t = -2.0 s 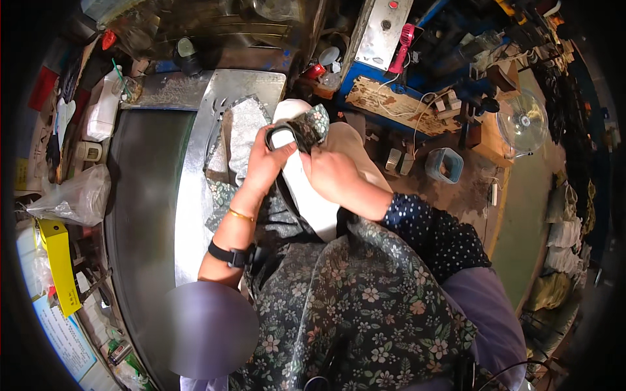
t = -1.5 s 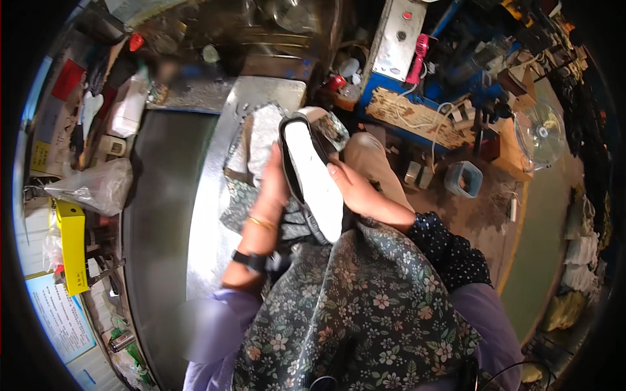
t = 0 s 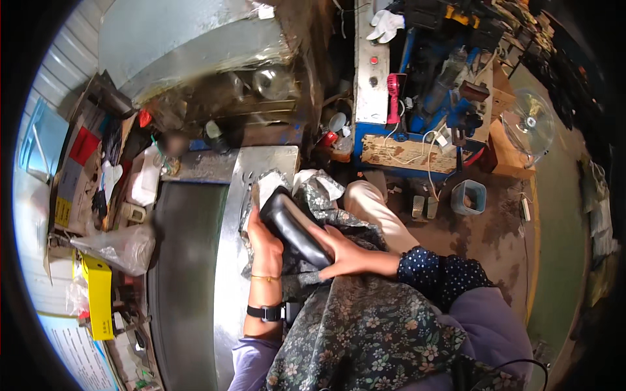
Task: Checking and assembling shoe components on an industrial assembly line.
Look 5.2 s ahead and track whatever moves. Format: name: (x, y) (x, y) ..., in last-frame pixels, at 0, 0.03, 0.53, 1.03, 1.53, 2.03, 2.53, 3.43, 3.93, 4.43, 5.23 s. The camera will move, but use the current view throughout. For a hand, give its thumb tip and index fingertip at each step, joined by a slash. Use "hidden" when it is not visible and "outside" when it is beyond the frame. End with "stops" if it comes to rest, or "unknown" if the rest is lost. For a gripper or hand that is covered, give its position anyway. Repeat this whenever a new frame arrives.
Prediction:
black shoe with white insole: (296, 230) (301, 220) (477, 53) (469, 52) (470, 47) (466, 31) (465, 33) (473, 29) (466, 25) (471, 27) (417, 78)
left hand: (252, 211)/(264, 202) (255, 204)/(267, 197) (349, 231)/(352, 225) (328, 225)/(323, 208) (365, 186)/(366, 162) (335, 190)/(335, 186) (356, 227)/(357, 217) (341, 235)/(341, 233) (341, 230)/(339, 228) (340, 232)/(339, 229) (343, 208)/(340, 193)
right hand: (326, 270)/(316, 227) (329, 262)/(319, 219) (475, 81)/(479, 56) (465, 81)/(469, 56) (462, 72)/(467, 50) (459, 50)/(463, 32) (335, 178)/(338, 173) (449, 35)/(452, 24) (464, 34)/(474, 17) (464, 34)/(474, 21) (421, 132)/(444, 92)

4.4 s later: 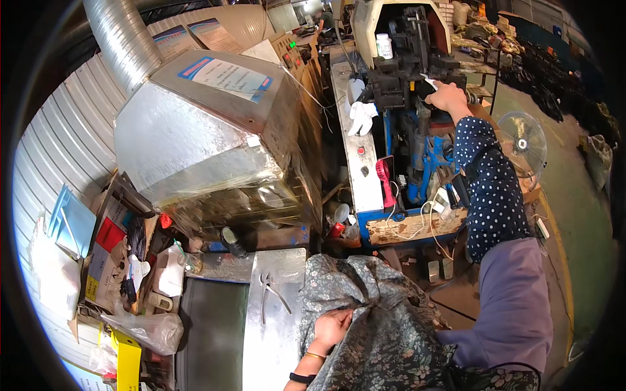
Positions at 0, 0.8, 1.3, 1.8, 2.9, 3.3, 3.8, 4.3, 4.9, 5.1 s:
black shoe with white insole: (432, 90) (387, 175) (343, 341) (302, 288) (262, 234) stops
black shoe with white insole: hidden outside outside outside outside (253, 342) (330, 322) (319, 315) (332, 318) (334, 314)
left hand: (351, 316)/(351, 314) (347, 298)/(344, 285) (346, 340)/(338, 318) (278, 368)/(269, 363) outside (256, 390)/(241, 375) (326, 304)/(308, 289) (310, 294)/(303, 290) (328, 298)/(312, 284) (323, 291)/(313, 278)
right hand: (428, 102)/(434, 81) (402, 220)/(415, 177) (357, 330)/(336, 314) (328, 270)/(315, 262) (385, 282)/(380, 277) (291, 284)/(290, 277) (321, 293)/(315, 280) (317, 294)/(311, 280) (326, 293)/(322, 282) (349, 298)/(346, 294)

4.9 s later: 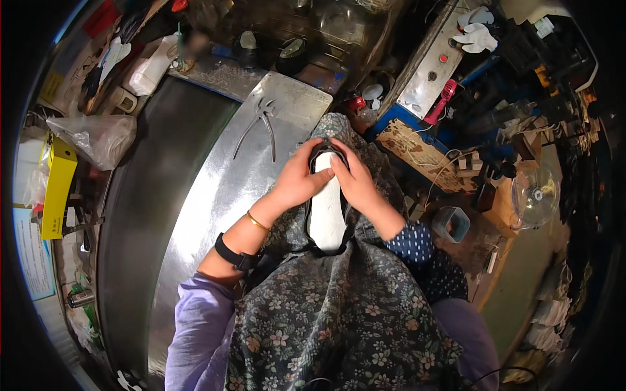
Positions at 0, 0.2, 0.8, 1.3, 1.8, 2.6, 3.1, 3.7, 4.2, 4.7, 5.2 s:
black shoe with white insole: (327, 200) (328, 198) (343, 214) (345, 219) (302, 210) (388, 184) (557, 131) (556, 121) (561, 119) hidden hidden
black shoe with white insole: hidden hidden hidden hidden hidden hidden hidden hidden (118, 288) (125, 305) (131, 298)
left hand: (330, 170)/(319, 142) (330, 159)/(327, 136) (328, 170)/(322, 151) (325, 161)/(325, 146) (293, 154)/(283, 158) (317, 166)/(331, 158) (322, 207)/(325, 193) (332, 202)/(335, 190) (279, 196)/(279, 188) (148, 296)/(146, 302) (132, 301)/(136, 297)
right hand: (332, 164)/(332, 147) (348, 184)/(346, 178) (331, 180)/(339, 179) (337, 200)/(342, 190) (310, 178)/(321, 171) (363, 206)/(369, 156) (542, 126)/(551, 118) (521, 125)/(538, 110) (531, 97)/(540, 89) unknown

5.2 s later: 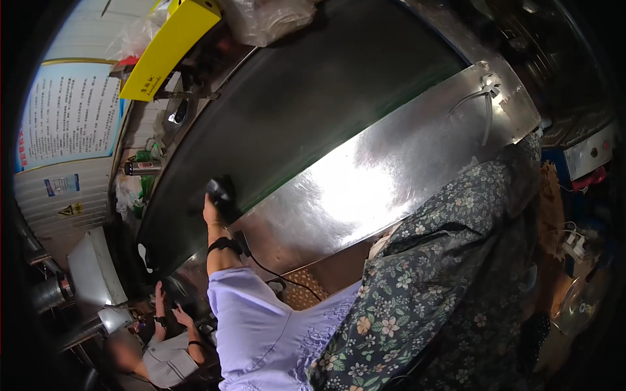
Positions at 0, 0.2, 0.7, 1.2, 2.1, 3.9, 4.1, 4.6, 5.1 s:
black shoe with white insole: (220, 193) (227, 161) (256, 159) (577, 251) (538, 238) (497, 199) (499, 207) (483, 162) (446, 138)
left hand: (213, 192)/(221, 189) (225, 180)/(213, 180) (253, 174)/(257, 172) (498, 192)/(509, 186) (520, 194)/(530, 163) (501, 151)/(481, 151) (489, 179)/(479, 167) (460, 186)/(456, 164) (468, 204)/(476, 178)
right hand: (553, 266)/(555, 264) (549, 270)/(555, 263) (549, 212)/(550, 201) (577, 207)/(583, 168) (524, 183)/(530, 165) (501, 186)/(503, 177) (502, 197)/(505, 181) (538, 189)/(535, 170) unknown

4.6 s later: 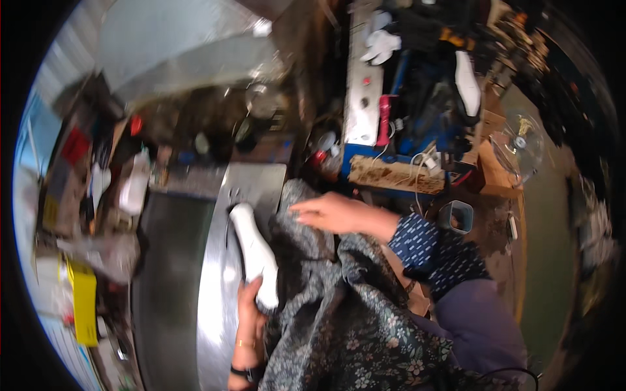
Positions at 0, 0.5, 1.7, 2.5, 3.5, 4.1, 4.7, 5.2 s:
black shoe with white insole: (466, 86) (467, 74) (274, 143) (253, 148) stops
black shoe with white insole: (253, 254) (224, 266) (222, 260) (465, 79) (459, 61) hidden hidden hidden
black shoe with white insole: hidden hidden hidden hidden hidden outside outside (176, 300)
left hand: (262, 281)/(256, 268) (285, 282)/(270, 263) (236, 266)/(211, 260) (286, 278)/(281, 262) (299, 278)/(295, 265) (207, 340)/(200, 339) outside (175, 314)/(181, 309)
right hand: (303, 217)/(297, 205) (458, 98)/(473, 77) (283, 156)/(287, 142) (462, 115)/(473, 79) (449, 91)/(458, 65) unknown

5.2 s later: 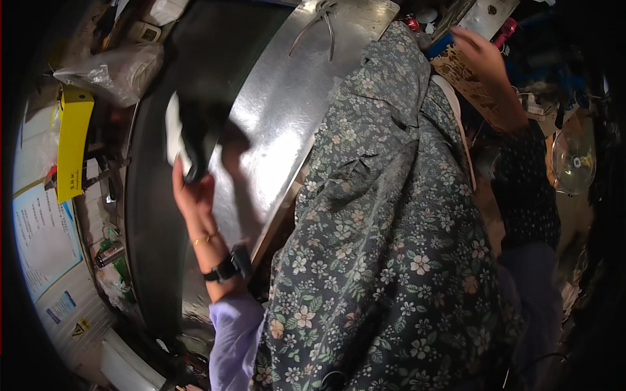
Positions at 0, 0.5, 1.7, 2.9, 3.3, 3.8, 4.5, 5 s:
black shoe with white insole: (185, 137) (390, 113) (434, 66) (408, 105) (417, 108) (377, 106) (375, 125) (357, 159)
left hand: (177, 158)/(186, 152) (403, 90)/(363, 47) (395, 88)/(375, 47) (385, 83)/(375, 61) (381, 92)/(377, 62) (345, 65)/(331, 80) (342, 147)/(353, 114) (362, 172)/(367, 135)
right hand: (458, 37)/(453, 28) (387, 46)/(386, 42) (388, 68)/(381, 48) (392, 94)/(397, 101) (398, 154)/(397, 119) (367, 92)/(377, 87) (422, 44)/(421, 44) (282, 64)/(297, 36)

